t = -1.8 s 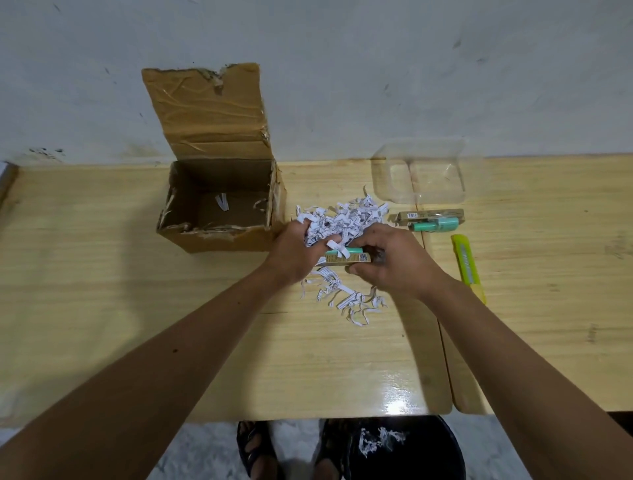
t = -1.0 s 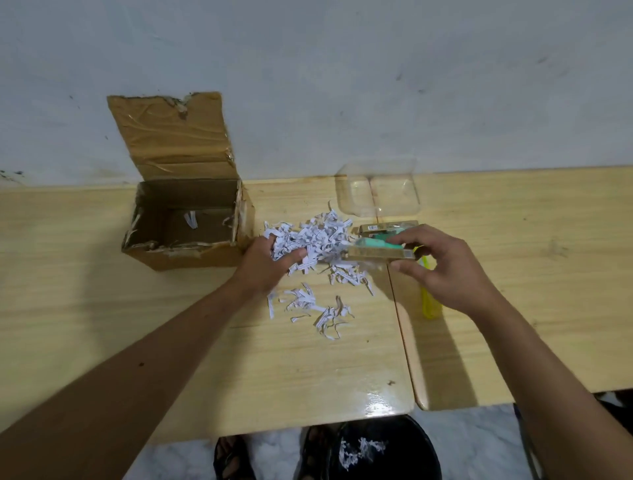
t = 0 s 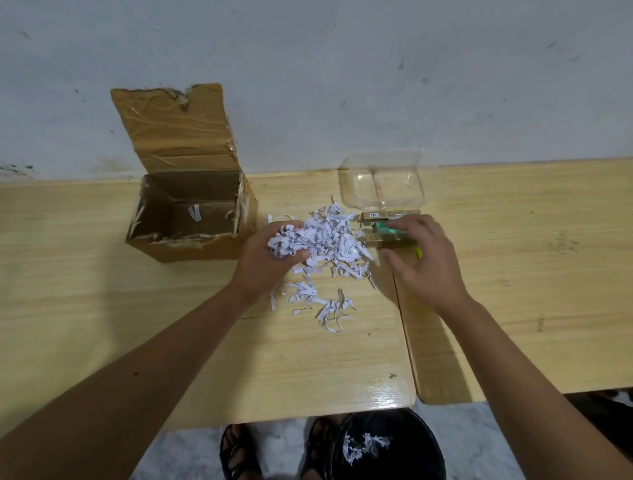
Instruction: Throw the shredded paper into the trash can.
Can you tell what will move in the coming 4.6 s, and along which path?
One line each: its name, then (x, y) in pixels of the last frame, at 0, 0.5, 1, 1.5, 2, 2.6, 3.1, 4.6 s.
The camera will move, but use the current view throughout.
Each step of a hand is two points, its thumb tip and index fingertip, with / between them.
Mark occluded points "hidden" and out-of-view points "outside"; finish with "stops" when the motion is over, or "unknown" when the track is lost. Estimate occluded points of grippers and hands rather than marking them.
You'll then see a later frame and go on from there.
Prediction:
pile of white shredded paper: (322, 240) (310, 242) (307, 246) (303, 261) (315, 265) (402, 340) (418, 429) (368, 445)
left hand: (305, 257)/(299, 230) (305, 253)/(284, 216) (296, 264)/(284, 223) (286, 273)/(283, 236) (293, 282)/(291, 260) (408, 398)/(419, 379) outside (298, 327)/(302, 298)
right hand: (386, 253)/(388, 226) (301, 271)/(321, 218) (298, 266)/(313, 209) (305, 281)/(303, 237) (312, 290)/(305, 265) (427, 406)/(433, 382) outside (352, 417)/(375, 359)

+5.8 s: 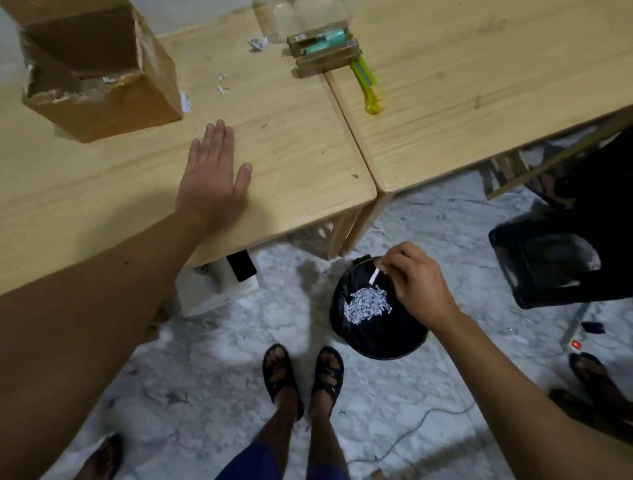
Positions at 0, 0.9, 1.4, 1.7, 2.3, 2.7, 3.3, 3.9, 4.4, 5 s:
small white paper scrap: (185, 102) (185, 102) (185, 102) (185, 102) (186, 106) (208, 123) (346, 184) (402, 277) hidden hidden
left hand: (243, 164)/(224, 128) (244, 170)/(217, 139) (229, 173)/(178, 131) (227, 172)/(174, 128) (229, 173)/(176, 130) (228, 175)/(177, 132) (228, 175)/(181, 137) (227, 177)/(195, 133) (227, 177)/(196, 133) (42, 133)/(66, 140)
right hand: (387, 266)/(383, 264) (357, 210)/(353, 205) (212, 89)/(232, 36) (214, 80)/(233, 45) (194, 109)/(176, 93) (210, 113)/(204, 119) (349, 184)/(345, 180) (406, 296)/(405, 288) (397, 282)/(394, 278) (211, 109)/(206, 78)

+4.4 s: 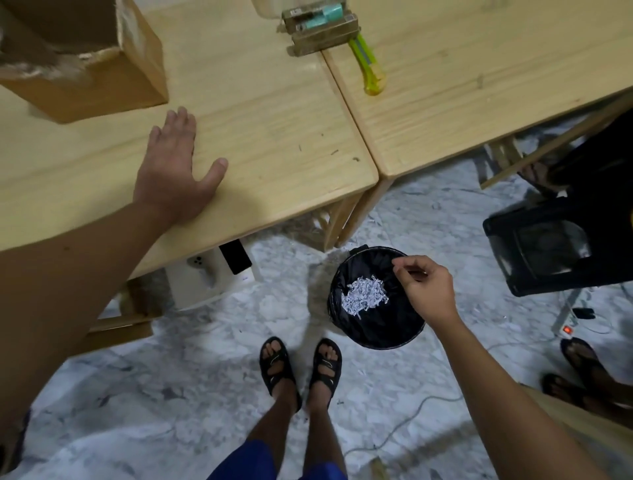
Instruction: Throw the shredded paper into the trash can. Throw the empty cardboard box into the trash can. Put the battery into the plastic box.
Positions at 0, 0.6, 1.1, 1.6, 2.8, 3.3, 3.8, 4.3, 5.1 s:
brown cardboard box: (84, 54) (84, 54) (106, 61) (138, 82) (436, 165) (395, 268) (373, 295) stops
left hand: (221, 160)/(187, 114) (17, 109)/(44, 119) outside outside/(4, 9) (479, 116)/(441, 76) (430, 274)/(414, 237) (434, 230)/(423, 199) (281, 78)/(259, 50) (227, 83)/(190, 50)
right hand: (398, 269)/(395, 265) (204, 82)/(198, 48) outside outside (596, 137)/(596, 123) (498, 292)/(504, 276) (478, 241)/(490, 222) (394, 75)/(414, 49) (321, 50)/(313, 0)

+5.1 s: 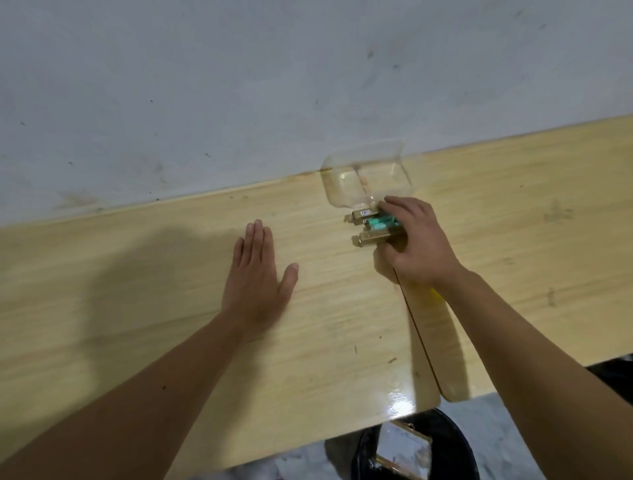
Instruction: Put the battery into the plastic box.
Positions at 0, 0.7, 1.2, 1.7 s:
green battery in cardboard pack: (381, 232) (377, 236) (378, 175) (363, 184)
green battery in cardboard pack: (372, 215) (376, 218) (375, 154) (360, 169)
right hand: (385, 248)/(382, 205) (374, 257)/(375, 211) (380, 192)/(379, 152) (368, 197)/(361, 162)

